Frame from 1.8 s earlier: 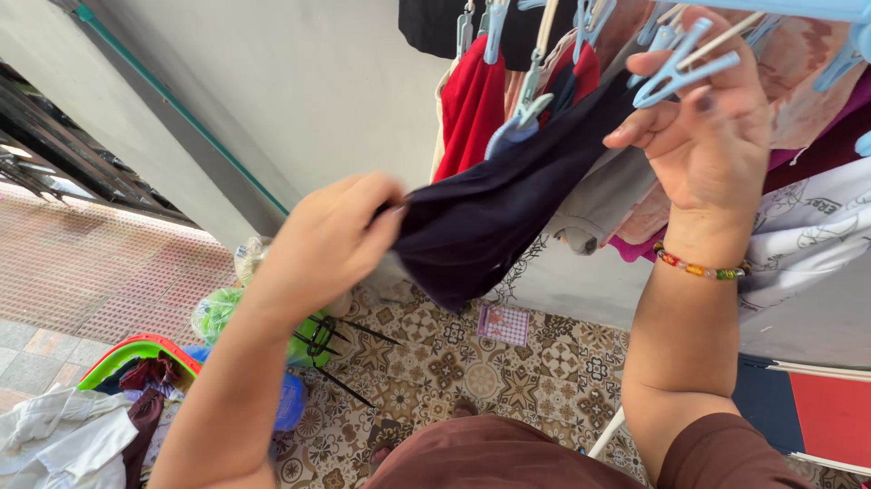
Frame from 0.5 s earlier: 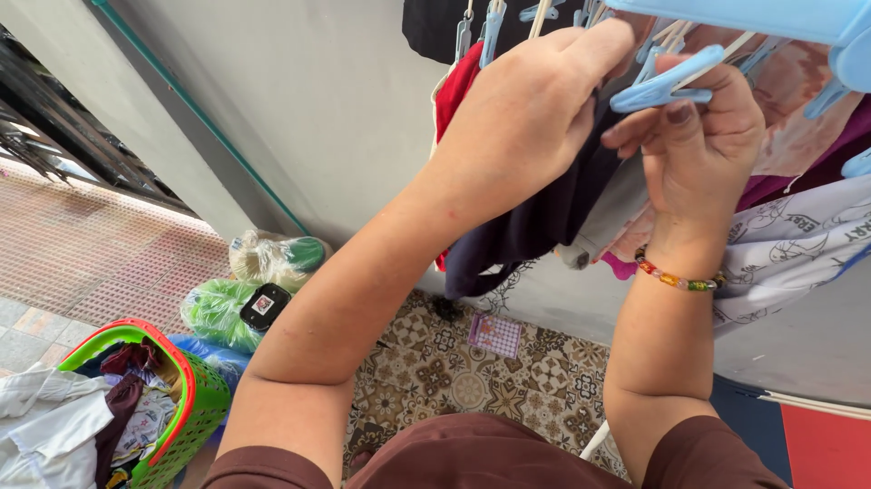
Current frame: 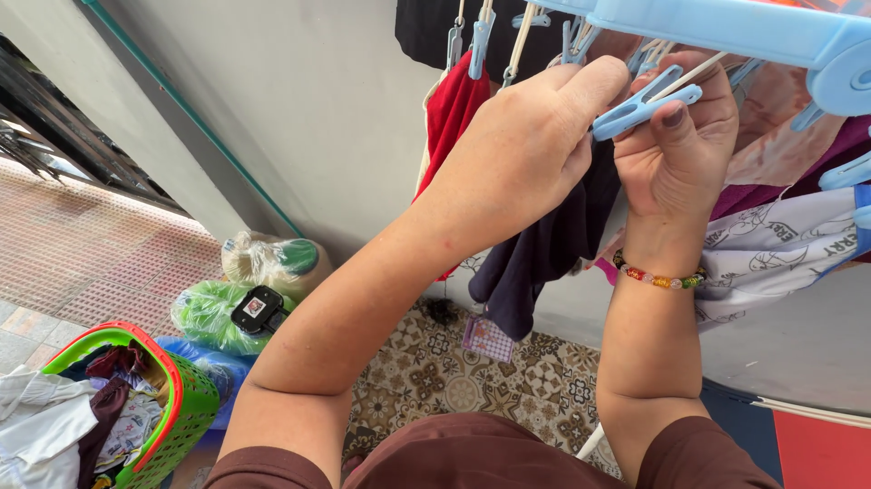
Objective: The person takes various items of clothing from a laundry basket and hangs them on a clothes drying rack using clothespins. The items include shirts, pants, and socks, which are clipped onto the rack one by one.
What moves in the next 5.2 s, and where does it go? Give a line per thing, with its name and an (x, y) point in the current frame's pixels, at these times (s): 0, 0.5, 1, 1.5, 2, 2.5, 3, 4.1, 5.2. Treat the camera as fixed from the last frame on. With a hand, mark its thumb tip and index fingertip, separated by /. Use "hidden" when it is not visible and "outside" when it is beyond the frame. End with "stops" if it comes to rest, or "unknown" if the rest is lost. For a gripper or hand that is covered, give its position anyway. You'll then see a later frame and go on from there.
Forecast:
navy garment: (551, 238) (502, 270) (607, 233) stops
maroon underwear: (101, 418) (101, 418) (101, 418) (101, 418) (101, 418) (39, 395) outside (451, 362) (510, 382)
light blue clothespin: (642, 107) (656, 105) hidden hidden hidden hidden hidden hidden (680, 163)
left hand: (588, 123)/(600, 97) (639, 110)/(654, 67) (380, 256)/(376, 238) (114, 422)/(103, 428) (105, 416)/(98, 410) (27, 407)/(29, 408) outside (403, 338)/(409, 331) (576, 359)/(580, 350)
right hand: (671, 106)/(675, 70) (658, 110)/(656, 62) (435, 323)/(429, 291) (281, 367)/(276, 357) (251, 409)/(244, 391) (263, 425)/(261, 412) (162, 358)/(151, 353) (524, 373)/(512, 360) (832, 454)/(833, 444)

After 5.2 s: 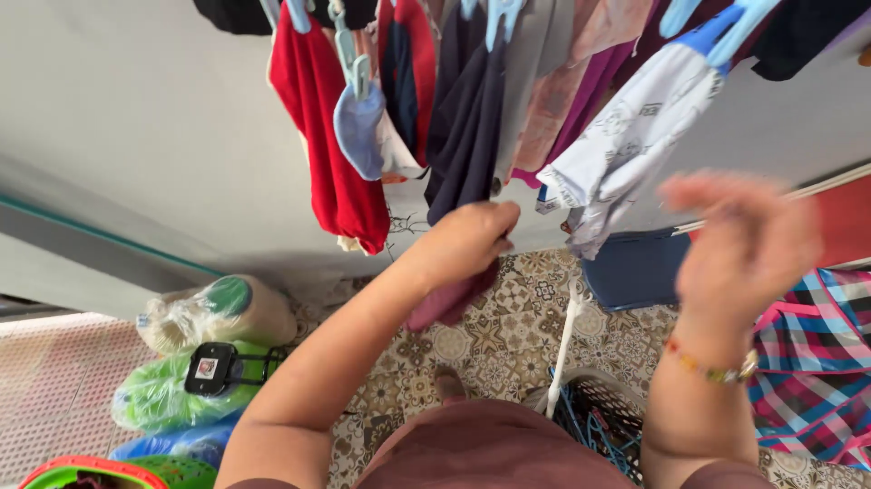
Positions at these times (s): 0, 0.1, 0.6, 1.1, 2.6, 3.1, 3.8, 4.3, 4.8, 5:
maroon underwear: (456, 292) (450, 274) (526, 180) (541, 96) hidden hidden hidden (539, 155) stops
white printed underwear with yellow trim: outside outside outside outside outside outside outside (123, 457) (364, 351) (375, 331)
left hand: (502, 242)/(502, 231) (501, 216)/(512, 211) (595, 51)/(603, 25) outside (283, 370)/(274, 363) outside outside (44, 481)/(26, 479) (305, 335)/(297, 325) (292, 322)/(284, 311)
right hand: (710, 198)/(709, 190) (793, 110)/(792, 96) outside outside (498, 178)/(497, 164) unknown

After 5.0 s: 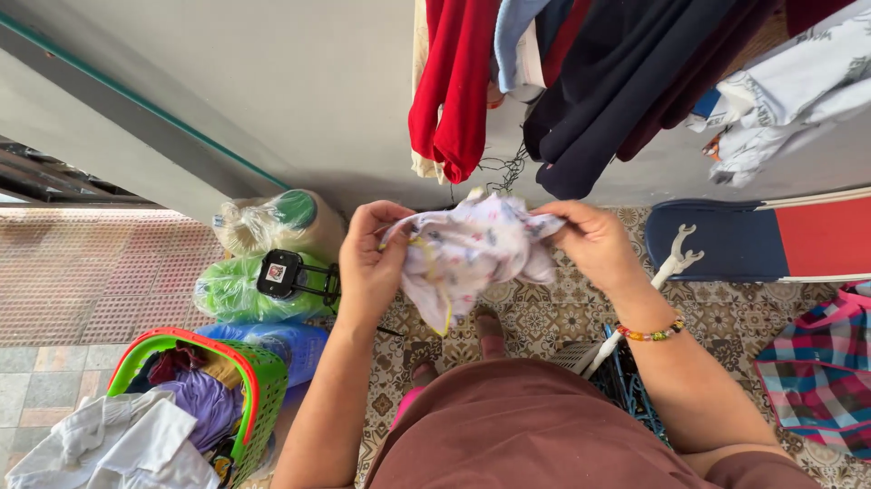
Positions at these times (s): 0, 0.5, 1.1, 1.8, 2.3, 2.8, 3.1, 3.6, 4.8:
white printed underwear with yellow trim: (470, 251) (528, 241) (542, 268) (477, 245) (458, 338) (444, 286) (498, 341) (567, 286) (786, 249)
white forked pole: (651, 289) (651, 289) (651, 289) (651, 289) (651, 289) (651, 289) (651, 289) (651, 289) (736, 370)
left hand: (404, 226)/(398, 214) (423, 239)/(421, 217) (520, 240)/(519, 209) (421, 262)/(443, 240) (382, 355)/(398, 344) (393, 323)/(408, 315) (462, 336)/(443, 331) (555, 289)/(557, 283) outside
right hand: (549, 230)/(537, 216) (598, 188)/(588, 164) (605, 248)/(600, 254) (561, 230)/(529, 224) (530, 322)/(513, 323) (528, 304)/(511, 305) (577, 317)/(560, 312) (638, 284)/(692, 267) (793, 364)/(773, 362)

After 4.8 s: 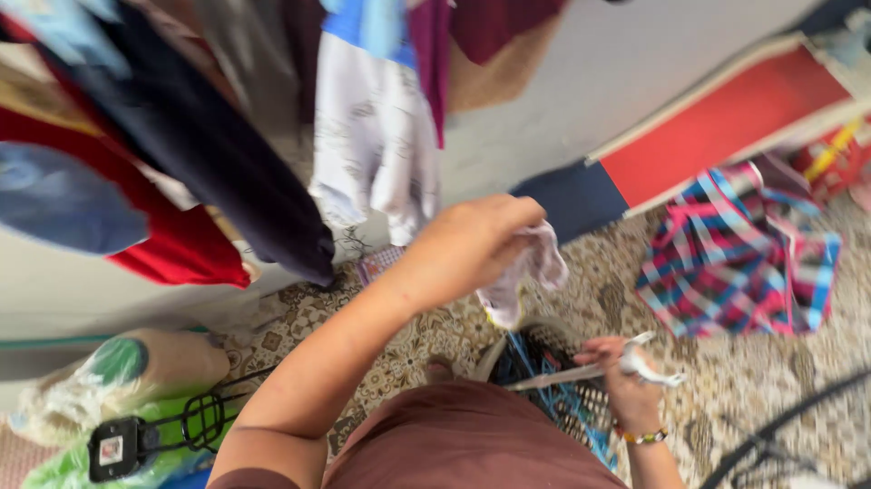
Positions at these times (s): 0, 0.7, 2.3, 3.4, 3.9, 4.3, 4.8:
white printed underwear with yellow trim: (524, 272) (444, 324) (426, 75) (423, 23) (439, 75) (445, 39) (416, 64)
white forked pole: (578, 372) (650, 307) (537, 281) stops
left hand: (532, 248)/(538, 228) (453, 294)/(464, 274) outside outside outside outside outside
right hand: (614, 349)/(603, 350) (720, 246)/(718, 249) outside outside outside outside outside

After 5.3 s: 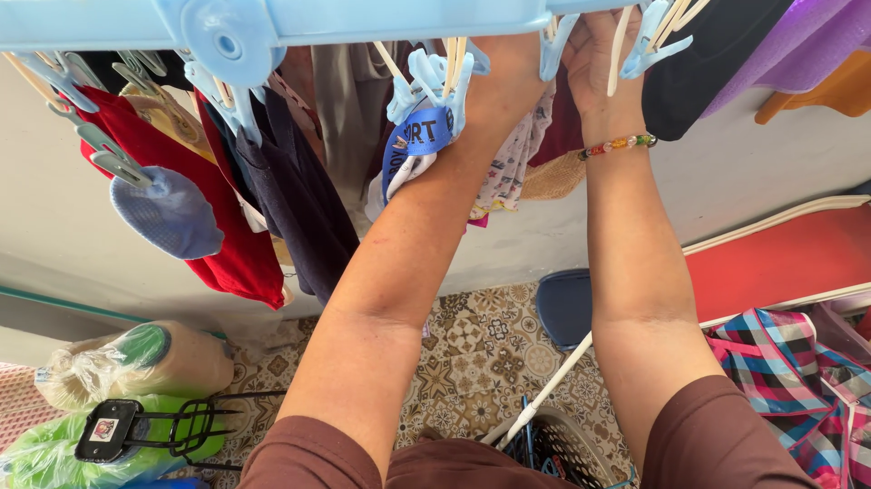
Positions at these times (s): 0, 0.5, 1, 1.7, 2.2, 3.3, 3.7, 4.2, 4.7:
white printed underwear with yellow trim: (517, 156) (533, 183) hidden hidden hidden hidden hidden hidden hidden
left hand: (555, 21)/(556, 4) (581, 56)/(577, 30) (357, 386)/(359, 361) outside outside outside outside outside outside
right hand: outside (596, 63)/(592, 42) (483, 258)/(489, 240) (308, 455)/(311, 450) outside outside outside outside outside

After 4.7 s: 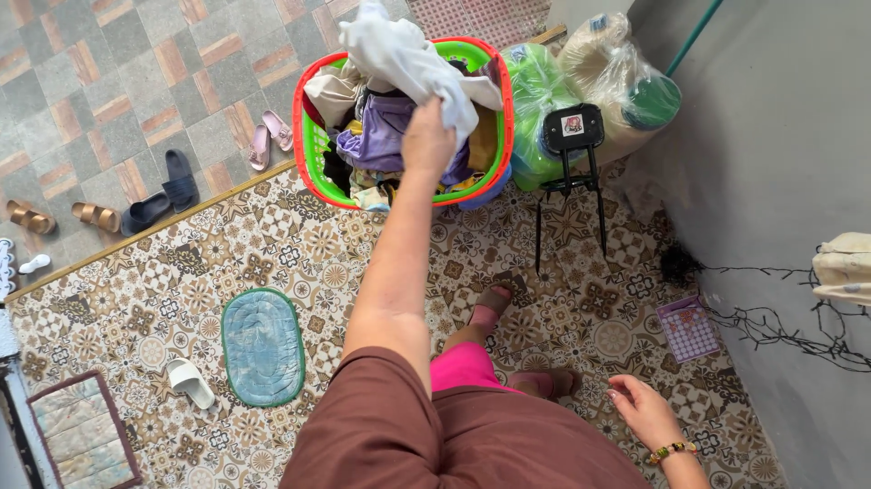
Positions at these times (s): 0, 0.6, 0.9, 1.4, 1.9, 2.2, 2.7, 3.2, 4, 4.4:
white shirt: (412, 68) (424, 107) stops
yellow cartoon-print shorts: (374, 193) (388, 194) (382, 179) (285, 125) (647, 289) (735, 373) outside outside outside outside
left hand: (449, 128)/(437, 100) (384, 182)/(349, 167) (388, 167)/(378, 162) (365, 90)/(358, 68) (618, 310)/(643, 284) (703, 418)/(748, 402) (660, 446)/(697, 446) (760, 375)/(763, 364) (706, 407)/(730, 407) outside
right hand: (610, 392)/(612, 381) (607, 384)/(608, 373) (607, 369)/(608, 360) (604, 359)/(600, 347) (666, 312)/(669, 294) (723, 399)/(712, 365) outside outside outside outside

